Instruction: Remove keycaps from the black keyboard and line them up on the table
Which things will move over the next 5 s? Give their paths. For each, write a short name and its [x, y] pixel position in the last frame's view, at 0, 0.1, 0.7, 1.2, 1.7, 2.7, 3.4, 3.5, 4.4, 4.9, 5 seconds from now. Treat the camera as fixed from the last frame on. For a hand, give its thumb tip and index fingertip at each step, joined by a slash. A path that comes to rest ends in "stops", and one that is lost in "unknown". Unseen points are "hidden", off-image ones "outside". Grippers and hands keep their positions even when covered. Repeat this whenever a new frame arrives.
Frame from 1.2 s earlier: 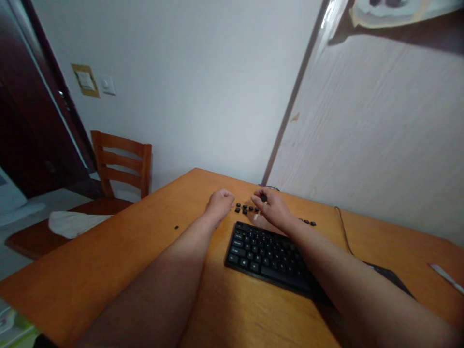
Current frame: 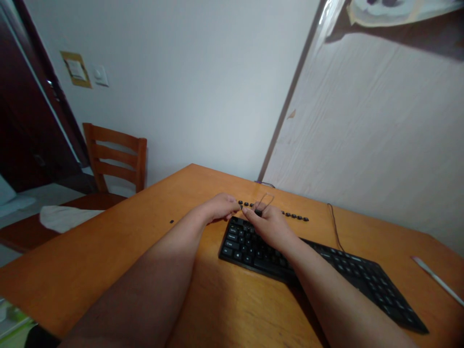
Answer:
wire keycap puller: [259, 211] [259, 211] [254, 214] [259, 212] [270, 205] [273, 202] [266, 209] [267, 207] [254, 210] stops
black keycap: hidden hidden hidden [245, 221] [250, 219] [254, 208] [253, 205] [257, 204] [247, 208] stops
left hand: [240, 211]/[235, 213] [240, 211]/[235, 213] [240, 213]/[236, 215] [246, 219]/[234, 216] [244, 219]/[234, 216] [253, 209]/[254, 201] [249, 200]/[248, 195] [241, 192]/[240, 192] [229, 191]/[229, 192] stops
right hand: [245, 209]/[250, 222] [245, 210]/[250, 223] [244, 215]/[248, 225] [249, 212]/[252, 222] [258, 203]/[259, 212] [262, 198]/[257, 196] [257, 209]/[258, 206] [259, 208]/[259, 204] [250, 210]/[249, 207] stops

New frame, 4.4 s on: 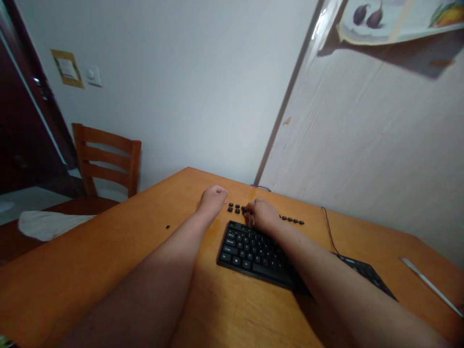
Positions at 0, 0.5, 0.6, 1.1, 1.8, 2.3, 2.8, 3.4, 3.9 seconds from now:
wire keycap puller: [252, 215] [251, 215] [251, 215] [253, 213] [271, 210] [266, 217] [260, 222] [264, 218] [274, 212]
left hand: [227, 195]/[226, 196] [226, 195]/[226, 197] [227, 195]/[226, 197] [226, 195]/[226, 197] [230, 195]/[229, 198] [237, 197]/[236, 200] [244, 204]/[244, 205] [250, 214]/[250, 217] [251, 219]/[250, 222]
right hand: [247, 215]/[246, 212] [246, 214]/[246, 212] [247, 215]/[246, 212] [248, 212]/[248, 209] [258, 216]/[259, 217] [255, 223]/[254, 228] [252, 226]/[249, 230] [255, 222]/[257, 229] [261, 216]/[265, 222]

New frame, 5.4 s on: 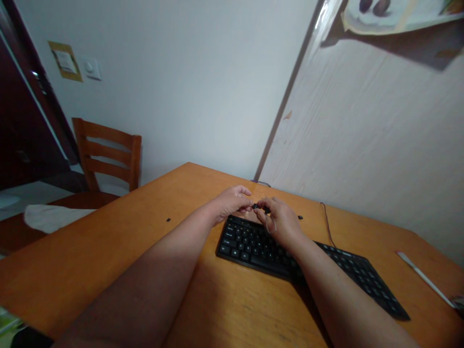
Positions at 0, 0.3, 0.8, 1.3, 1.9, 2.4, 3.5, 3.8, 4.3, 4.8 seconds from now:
wire keycap puller: [266, 210] [265, 207] [259, 211] [257, 210] [275, 201] [276, 207] [265, 216] [269, 214] [280, 207] [275, 208]
left hand: [252, 205]/[251, 196] [237, 189]/[237, 190] [235, 189]/[235, 189] [235, 189]/[235, 191] [236, 190]/[236, 192] [241, 193]/[241, 195] [254, 210]/[253, 212] [254, 216]/[254, 218] [256, 219]/[259, 219] [254, 219]/[257, 211]
right hand: [258, 211]/[258, 207] [259, 208]/[260, 206] [254, 211]/[252, 208] [253, 211]/[252, 208] [266, 200]/[261, 207] [262, 210]/[263, 216] [253, 221]/[254, 225] [258, 219]/[260, 227] [266, 209]/[269, 215] [264, 203]/[260, 205]

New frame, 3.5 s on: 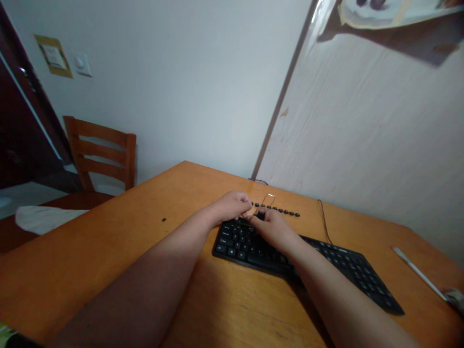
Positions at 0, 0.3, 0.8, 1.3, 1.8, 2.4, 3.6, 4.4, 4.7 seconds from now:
wire keycap puller: [262, 215] [266, 212] [277, 205] [272, 206] [263, 218] [263, 210] [261, 209] [284, 207] [276, 213]
black keycap: hidden [251, 223] [256, 217] [252, 215] [253, 214] [257, 206] stops
left hand: [251, 208]/[251, 210] [251, 214]/[251, 217] [253, 217]/[256, 217] [252, 217]/[254, 209] [252, 215]/[254, 206] [236, 191]/[236, 192] [236, 191]/[235, 193] [244, 198]/[244, 199] [247, 204]/[249, 205]
right hand: [250, 219]/[251, 224] [255, 217]/[258, 225] [263, 207]/[266, 213] [261, 201]/[257, 204] [255, 217]/[254, 213] [256, 211]/[258, 207] [256, 209]/[256, 206] [268, 210]/[270, 216] [262, 217]/[263, 225]

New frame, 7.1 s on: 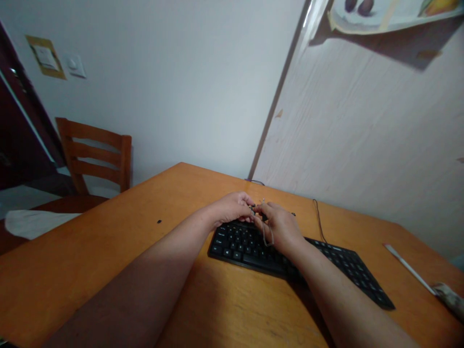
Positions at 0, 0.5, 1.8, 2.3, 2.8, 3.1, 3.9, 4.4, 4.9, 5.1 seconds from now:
wire keycap puller: [264, 219] [270, 211] [265, 213] [264, 212] [308, 200] [309, 201] [277, 213] [272, 216] [272, 218] [270, 219]
left hand: [253, 216]/[254, 206] [238, 193]/[237, 194] [236, 193]/[235, 194] [236, 193]/[236, 194] [240, 194]/[239, 194] [243, 197]/[242, 198] [249, 209]/[247, 214] [249, 213]/[248, 218] stops
right hand: [255, 218]/[255, 213] [264, 213]/[263, 210] [260, 212]/[259, 210] [258, 211]/[259, 209] [292, 196]/[286, 199] [294, 202]/[294, 204] [268, 218]/[264, 222] [263, 219]/[263, 227] [262, 220]/[268, 231] [261, 223]/[264, 233]

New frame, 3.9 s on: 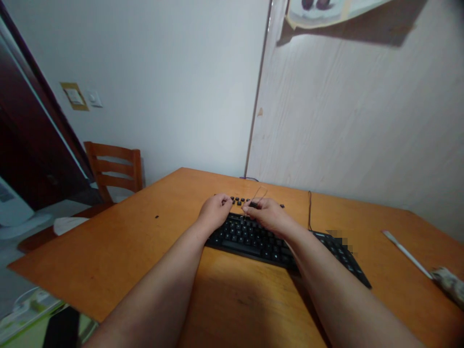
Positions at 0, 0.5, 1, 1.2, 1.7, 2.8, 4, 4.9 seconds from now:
wire keycap puller: [254, 204] [251, 207] [249, 208] [248, 210] [256, 206] [253, 208] [258, 203] [263, 198]
black keycap: hidden hidden hidden hidden hidden [242, 218] [243, 217] [252, 212]
left hand: [232, 203]/[232, 207] [234, 207]/[234, 211] [234, 209]/[235, 213] [235, 209]/[235, 213] [237, 215]/[238, 218] [237, 218]/[240, 221] [237, 219]/[241, 220] [237, 221]/[236, 225]
right hand: [244, 208]/[244, 212] [241, 210]/[243, 217] [241, 211]/[247, 220] [239, 213]/[243, 222] [247, 209]/[249, 216] [245, 211]/[245, 216] [247, 203]/[251, 212] [254, 196]/[253, 206]

